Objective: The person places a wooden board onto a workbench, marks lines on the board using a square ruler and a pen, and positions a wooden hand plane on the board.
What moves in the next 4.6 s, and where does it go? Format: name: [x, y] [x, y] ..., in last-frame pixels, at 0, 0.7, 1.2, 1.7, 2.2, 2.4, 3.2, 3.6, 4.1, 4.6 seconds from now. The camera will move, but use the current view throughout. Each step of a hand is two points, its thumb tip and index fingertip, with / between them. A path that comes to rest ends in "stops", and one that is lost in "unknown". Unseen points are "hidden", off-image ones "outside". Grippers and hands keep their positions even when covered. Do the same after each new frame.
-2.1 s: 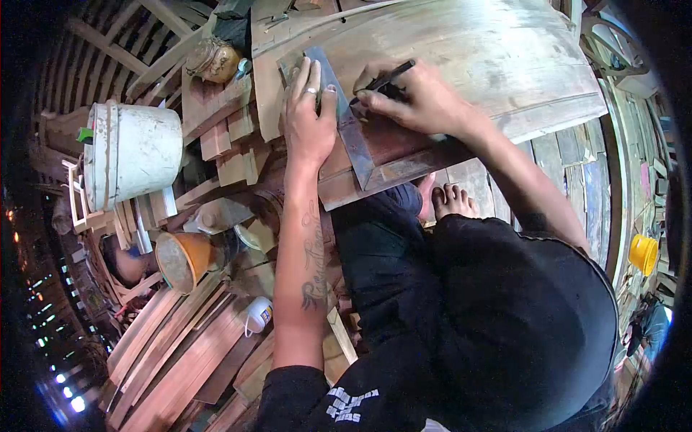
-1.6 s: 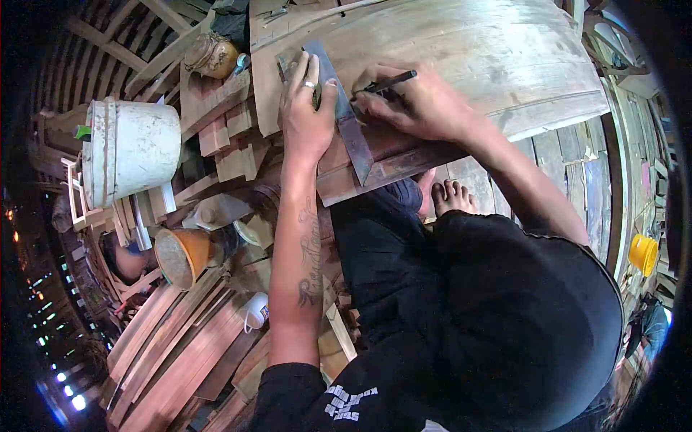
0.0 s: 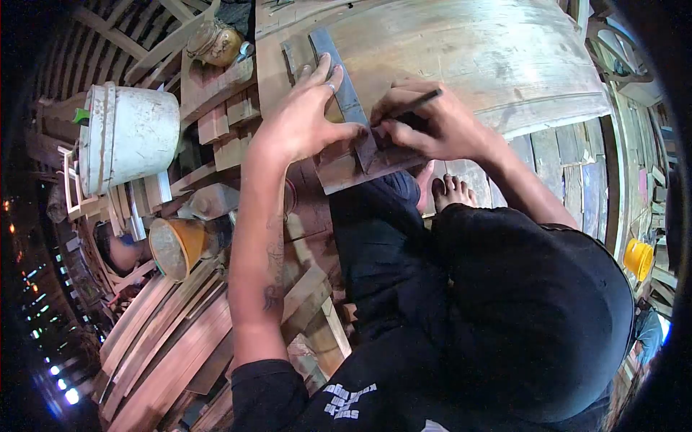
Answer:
metal try square: [353, 111] [353, 109] [353, 109] [354, 113] [339, 128] [347, 131] [380, 104] [374, 102] stops
black pen: [407, 107] [406, 98] [405, 97] [421, 79] [420, 87] [419, 101] [443, 82] stops
left hand: [354, 130]/[335, 66] [352, 130]/[333, 65] [353, 131]/[334, 66] [372, 151]/[332, 69] [365, 165]/[318, 83] [375, 169]/[322, 87] [403, 140]/[354, 63] [398, 139]/[351, 62] [392, 138]/[349, 63] [390, 134]/[345, 61]
right hand: [388, 129]/[383, 113] [386, 127]/[388, 117] [384, 124]/[386, 115] [389, 87]/[381, 71] [398, 97]/[387, 80] [399, 109]/[386, 90] [418, 83]/[405, 70] stops

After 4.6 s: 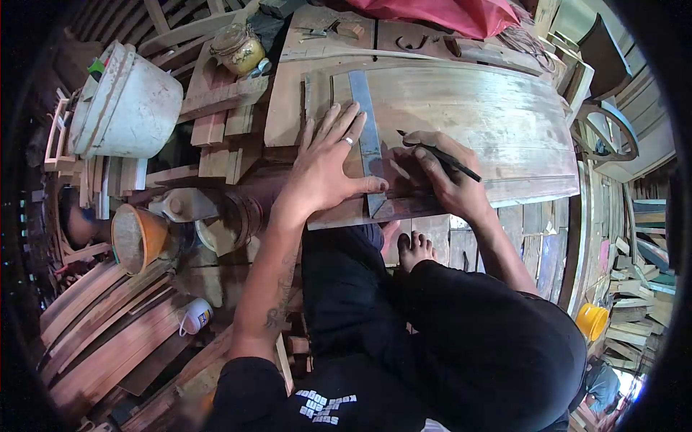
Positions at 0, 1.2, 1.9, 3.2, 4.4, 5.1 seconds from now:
black pen: [441, 156] [442, 151] [445, 157] [412, 93] [395, 74] [400, 84]
left hand: [380, 188]/[359, 111] [378, 171]/[364, 108] [361, 127]/[360, 108] [373, 135]/[360, 106] [376, 135]/[359, 106] [363, 128]/[359, 107]
right hand: [420, 154]/[411, 138] [420, 151]/[412, 139] [420, 156]/[412, 145] [392, 99]/[391, 89] [378, 80]/[378, 69] [381, 91]/[381, 77]

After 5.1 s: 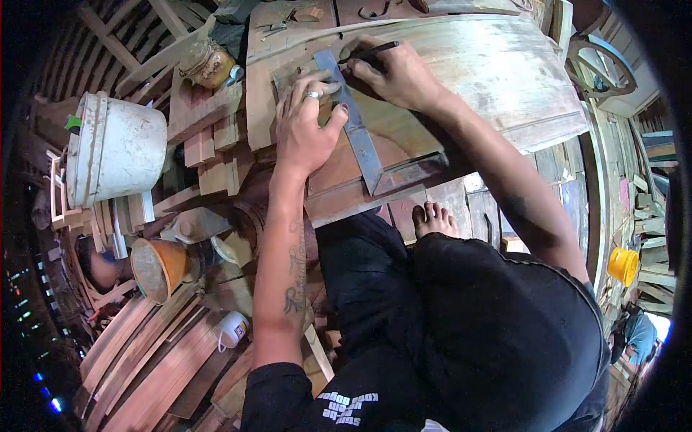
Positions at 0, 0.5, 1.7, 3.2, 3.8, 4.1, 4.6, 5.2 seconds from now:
black pen: [369, 53] [372, 59] [393, 95] [416, 123] [415, 124] [420, 115] [412, 191] [409, 198]
left hand: [342, 108]/[333, 88] [342, 108]/[332, 90] [343, 107]/[333, 85] [348, 106]/[331, 82] [347, 106]/[333, 83] [351, 108]/[333, 85] [359, 111]/[331, 80] [369, 109]/[359, 73]
right hand: [350, 65]/[347, 51] [353, 73]/[349, 53] [373, 118]/[369, 93] [394, 154]/[397, 145] [396, 154]/[392, 143] [403, 133]/[395, 129] [400, 200]/[382, 183] [405, 207]/[379, 191]

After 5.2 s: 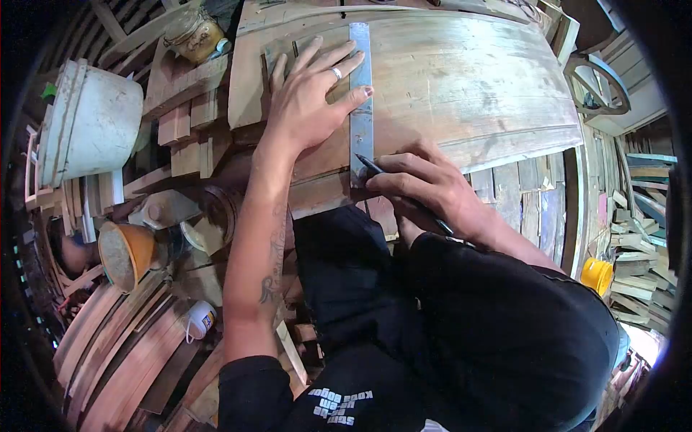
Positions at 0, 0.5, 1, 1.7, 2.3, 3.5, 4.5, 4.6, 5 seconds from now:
black pen: [404, 193] [408, 187] [426, 173] [438, 105] [433, 116] [429, 178] [452, 159] [449, 155] [439, 151]
right hand: [398, 202]/[374, 183] [395, 192]/[375, 171] [408, 176]/[392, 156] [410, 116]/[408, 112] [404, 130]/[402, 126] [414, 193]/[403, 176] [425, 160]/[418, 140] [422, 159]/[416, 142] [410, 164]/[407, 147]

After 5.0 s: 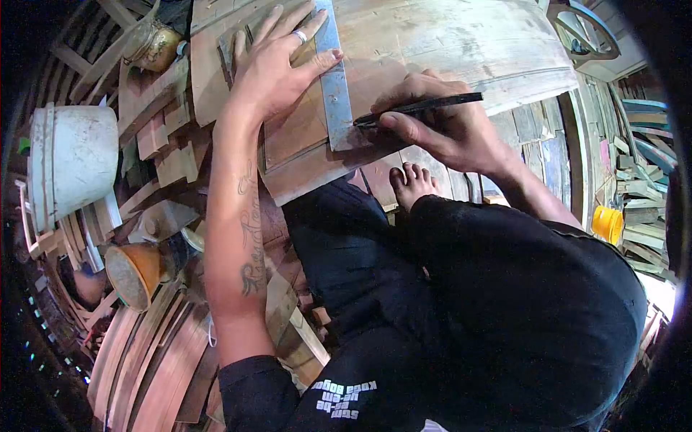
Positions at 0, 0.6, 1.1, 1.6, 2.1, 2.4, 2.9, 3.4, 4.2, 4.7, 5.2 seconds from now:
metal try square: [335, 89] [336, 89] [335, 91] [335, 90] [336, 90] [336, 91] [336, 93] [332, 89] [333, 89] [332, 88] [315, 125]
black pen: [418, 107] [414, 85] [394, 66] [373, 28] [362, 21] [352, 19] [339, 9] outside outside [399, 59] [436, 119]
left hand: [328, 61]/[316, 12] [327, 61]/[318, 12] [332, 58]/[317, 13] [325, 63]/[319, 13] [320, 54]/[314, 17] [317, 47]/[313, 22] [327, 43]/[324, 13] [326, 46]/[323, 19] [326, 46]/[322, 18] [326, 46]/[323, 18] [296, 88]/[292, 52]
right hand: [388, 126]/[383, 108] [384, 105]/[379, 99] [368, 86]/[369, 86] [359, 52]/[358, 51] [353, 34]/[363, 38] [345, 15]/[358, 20] outside/[355, 2] outside outside [371, 70]/[363, 50] [414, 130]/[402, 108]

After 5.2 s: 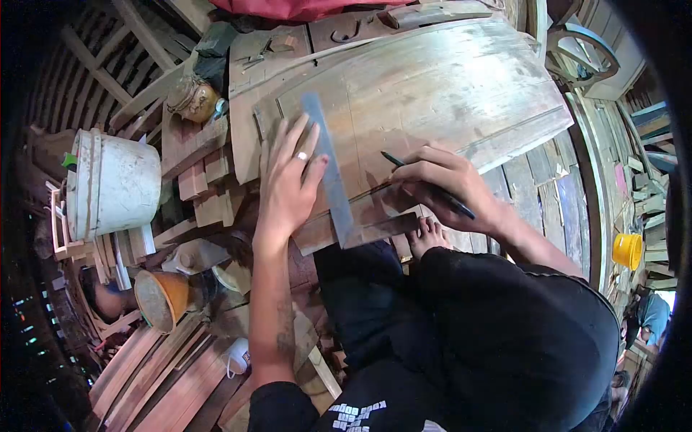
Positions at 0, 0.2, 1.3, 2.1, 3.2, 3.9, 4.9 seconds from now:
metal try square: [334, 189] [319, 211] [382, 158] [382, 141] stops
black pen: [428, 185] [427, 187] [448, 179] [443, 192] [442, 193] [440, 187] [394, 49]
left hand: [319, 158]/[315, 126] [305, 186]/[297, 155] [372, 137]/[349, 107] [370, 119]/[350, 91] [371, 115]/[350, 89] [370, 114]/[348, 86] [363, 113]/[349, 88]
right hand: [410, 195]/[399, 177] [414, 196]/[401, 180] [429, 190]/[416, 170] [429, 202]/[413, 181] [425, 201]/[411, 181] [422, 199]/[411, 179] [374, 59]/[369, 54]

